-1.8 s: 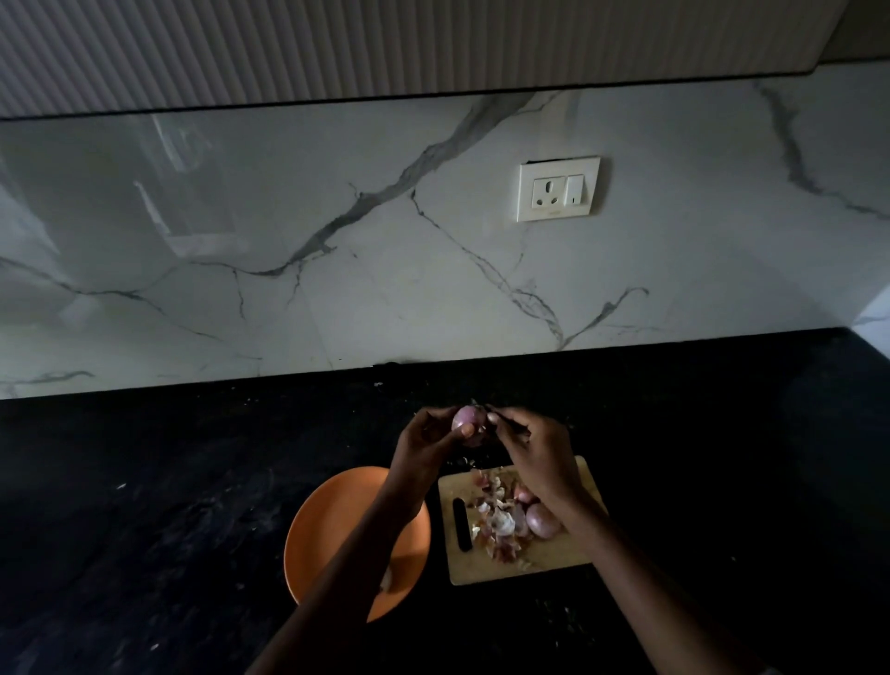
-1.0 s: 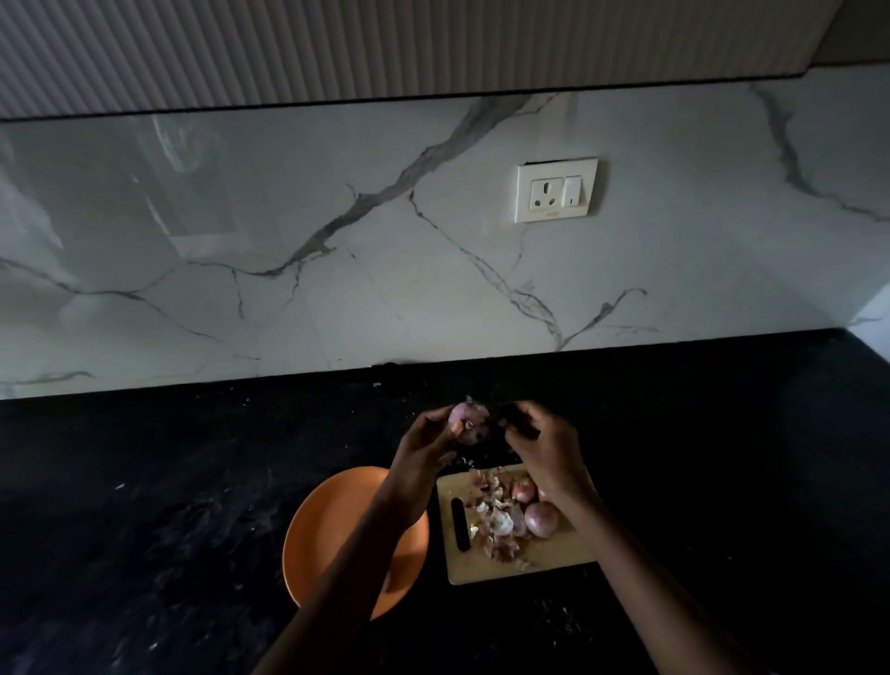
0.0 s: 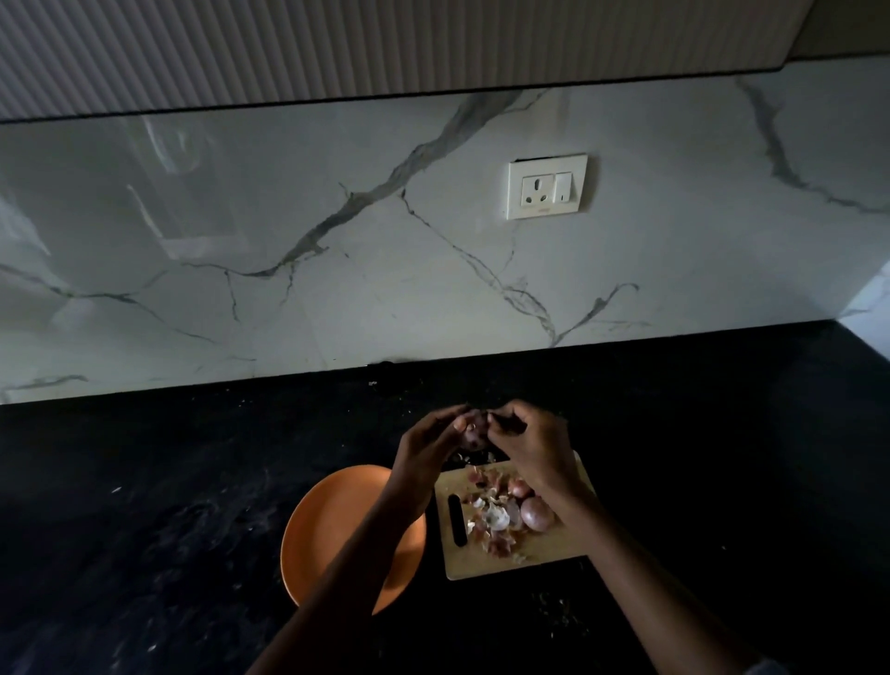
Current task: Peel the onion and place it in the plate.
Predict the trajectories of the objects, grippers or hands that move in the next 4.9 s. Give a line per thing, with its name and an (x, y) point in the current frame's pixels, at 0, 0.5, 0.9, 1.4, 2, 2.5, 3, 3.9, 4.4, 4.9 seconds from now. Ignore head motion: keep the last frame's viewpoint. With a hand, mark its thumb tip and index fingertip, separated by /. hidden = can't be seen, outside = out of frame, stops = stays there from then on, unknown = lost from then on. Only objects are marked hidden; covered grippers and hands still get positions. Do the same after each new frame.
left hand: (459, 424)/(464, 412) (471, 428)/(467, 409) (458, 420)/(466, 403) (460, 435)/(453, 412) (469, 439)/(463, 415) (468, 439)/(462, 420) (466, 442)/(468, 419) (479, 437)/(471, 418) (462, 432)/(458, 408) (462, 441)/(456, 413)
right hand: (488, 429)/(490, 424) (498, 420)/(496, 406) (500, 406)/(495, 398) (515, 428)/(509, 439) (482, 422)/(474, 410) (474, 430)/(479, 421) (475, 430)/(471, 416) (495, 416)/(491, 412) (519, 411)/(517, 407) (483, 428)/(472, 401)

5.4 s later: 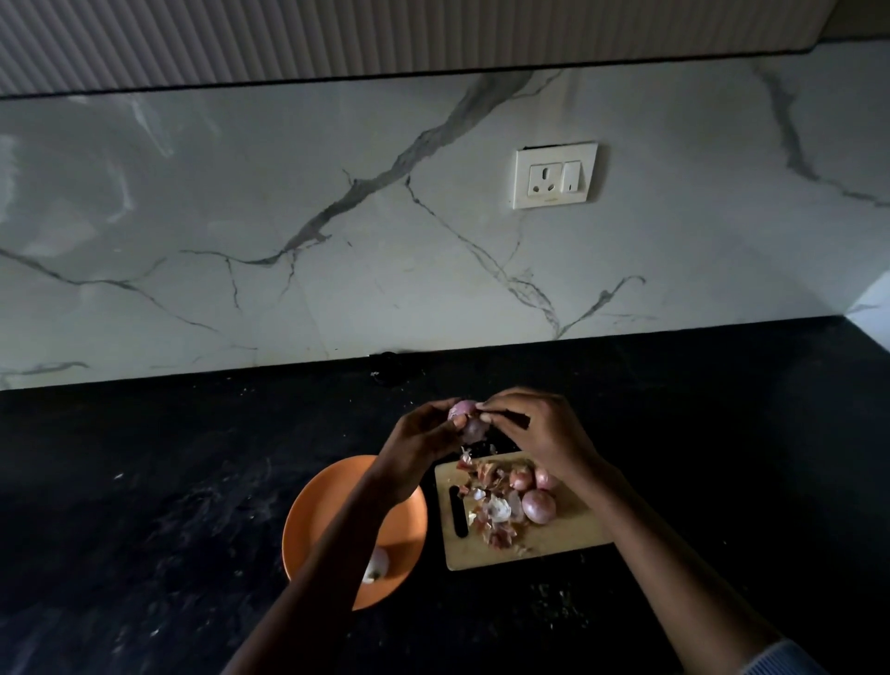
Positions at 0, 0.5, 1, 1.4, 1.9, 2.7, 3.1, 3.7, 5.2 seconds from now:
left hand: (464, 422)/(478, 407) (468, 415)/(478, 402) (455, 420)/(463, 402) (463, 423)/(473, 418) (476, 419)/(469, 420) (468, 428)/(464, 414) (452, 415)/(461, 399) (464, 414)/(452, 391) (468, 428)/(464, 405)
right hand: (486, 419)/(481, 404) (489, 415)/(494, 403) (518, 429)/(513, 421) (487, 416)/(483, 405) (497, 410)/(491, 400) (493, 427)/(495, 415) (506, 417)/(498, 409) (476, 415)/(480, 398) (493, 422)/(496, 412)

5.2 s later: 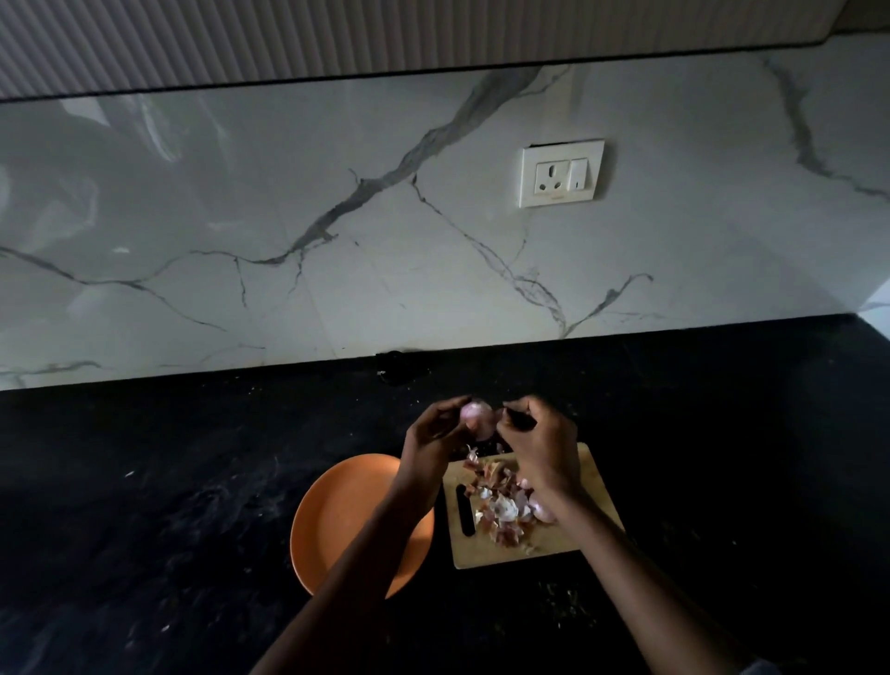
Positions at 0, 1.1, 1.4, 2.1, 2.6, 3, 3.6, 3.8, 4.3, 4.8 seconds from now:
left hand: (475, 426)/(471, 403) (459, 419)/(468, 404) (455, 422)/(466, 411) (477, 437)/(465, 415) (478, 437)/(470, 417) (474, 427)/(467, 409) (468, 426)/(467, 404) (469, 428)/(469, 406) (478, 423)/(471, 404) (477, 431)/(471, 405)
right hand: (499, 421)/(503, 410) (495, 416)/(494, 408) (515, 432)/(492, 417) (487, 422)/(478, 409) (488, 433)/(487, 422) (489, 426)/(489, 414) (482, 428)/(479, 405) (486, 424)/(483, 406) (498, 411)/(497, 403) (518, 398)/(516, 394)

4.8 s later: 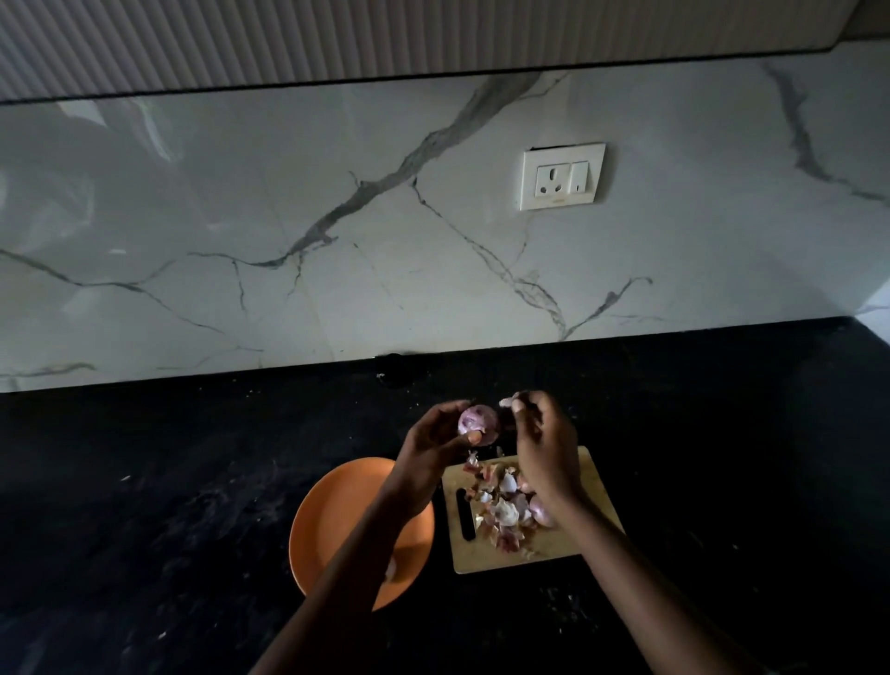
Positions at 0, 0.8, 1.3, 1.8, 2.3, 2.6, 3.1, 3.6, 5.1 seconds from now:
left hand: (479, 436)/(473, 410) (478, 443)/(469, 426) (481, 454)/(471, 431) (468, 440)/(461, 416) (485, 452)/(475, 430) (477, 428)/(474, 422) (485, 447)/(476, 424) (477, 456)/(461, 419) (483, 433)/(471, 417)
right hand: (519, 402)/(517, 398) (493, 425)/(485, 409) (498, 433)/(498, 420) (517, 441)/(512, 438) (504, 422)/(496, 426) (510, 427)/(503, 410) (507, 425)/(497, 421) (520, 443)/(515, 431) (495, 420)/(490, 407)

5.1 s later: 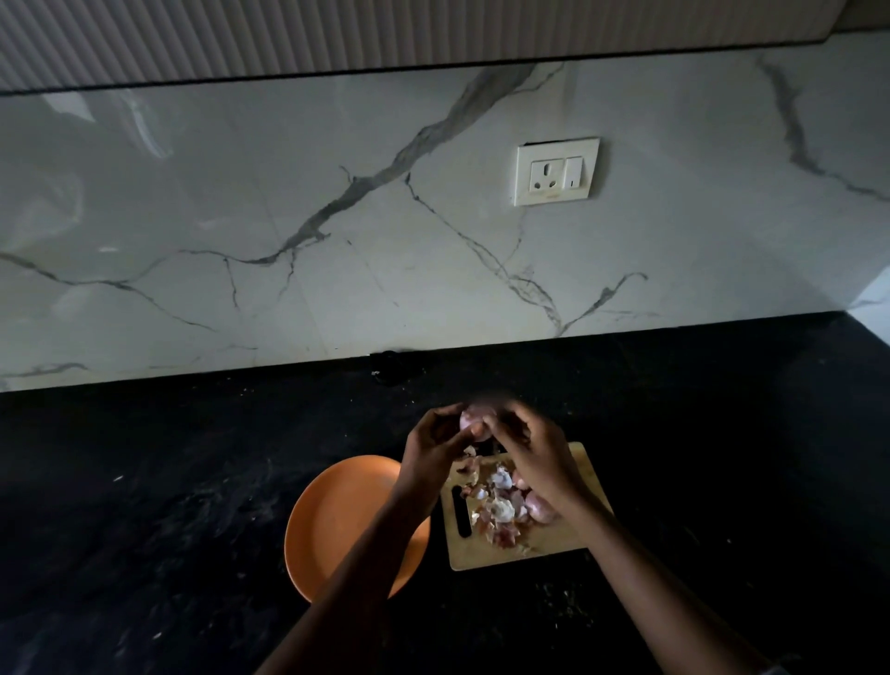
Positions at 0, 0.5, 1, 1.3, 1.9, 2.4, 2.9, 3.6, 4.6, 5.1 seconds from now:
small red onion: (476, 422) (477, 419) (475, 427) (461, 430) (469, 426) (477, 429) (484, 429) (480, 436) (463, 441) (473, 440)
left hand: (478, 430)/(466, 414) (477, 426)/(473, 410) (476, 439)/(462, 417) (467, 451)/(450, 422) (472, 433)/(467, 414) (477, 433)/(475, 417) (477, 435)/(479, 410) (471, 440)/(480, 424) (452, 436)/(468, 427) (463, 432)/(478, 431)
right hand: (490, 417)/(485, 404) (504, 413)/(499, 402) (507, 418)/(493, 408) (515, 465)/(507, 446) (489, 431)/(484, 404) (492, 439)/(489, 422) (500, 414)/(495, 401) (498, 437)/(496, 426) (501, 462)/(504, 446) (491, 446)/(491, 434)

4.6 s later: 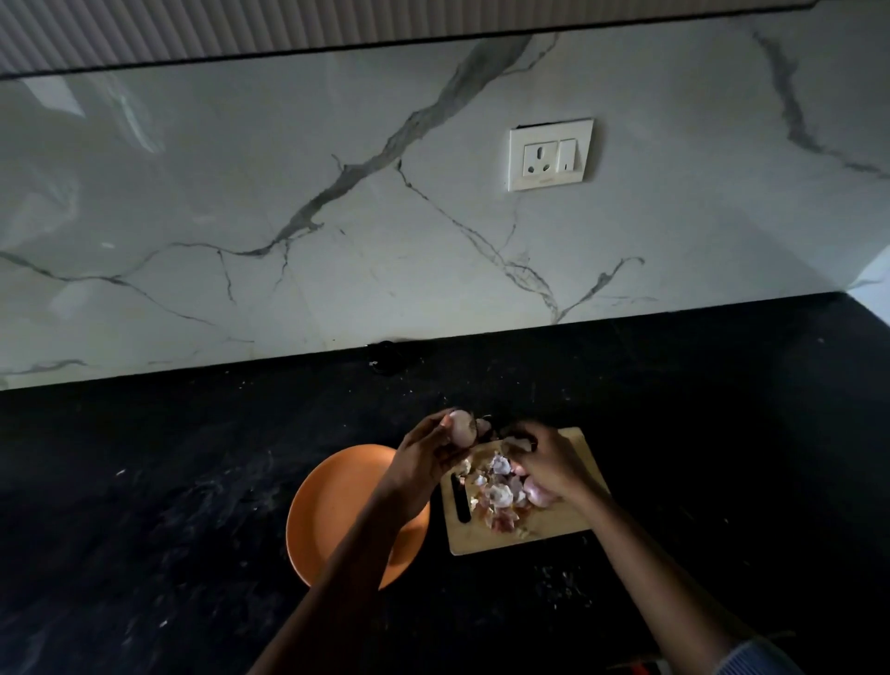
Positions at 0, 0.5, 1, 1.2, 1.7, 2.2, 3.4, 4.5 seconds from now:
small red onion: (460, 427) (471, 426) (452, 423) (457, 428) (476, 432) (464, 437) (472, 446) (362, 516)
left hand: (449, 423)/(465, 414) (460, 418)/(475, 417) (436, 411)/(460, 419) (447, 417)/(467, 425) (463, 423)/(483, 433) (451, 425)/(477, 438) (466, 432)/(478, 441) (329, 511)/(341, 517)
right hand: (499, 448)/(502, 432) (488, 432)/(487, 420) (501, 449)/(497, 430) (498, 445)/(493, 426) (486, 425)/(489, 422) (508, 448)/(498, 423) (471, 470)/(475, 417) (367, 512)/(367, 489)

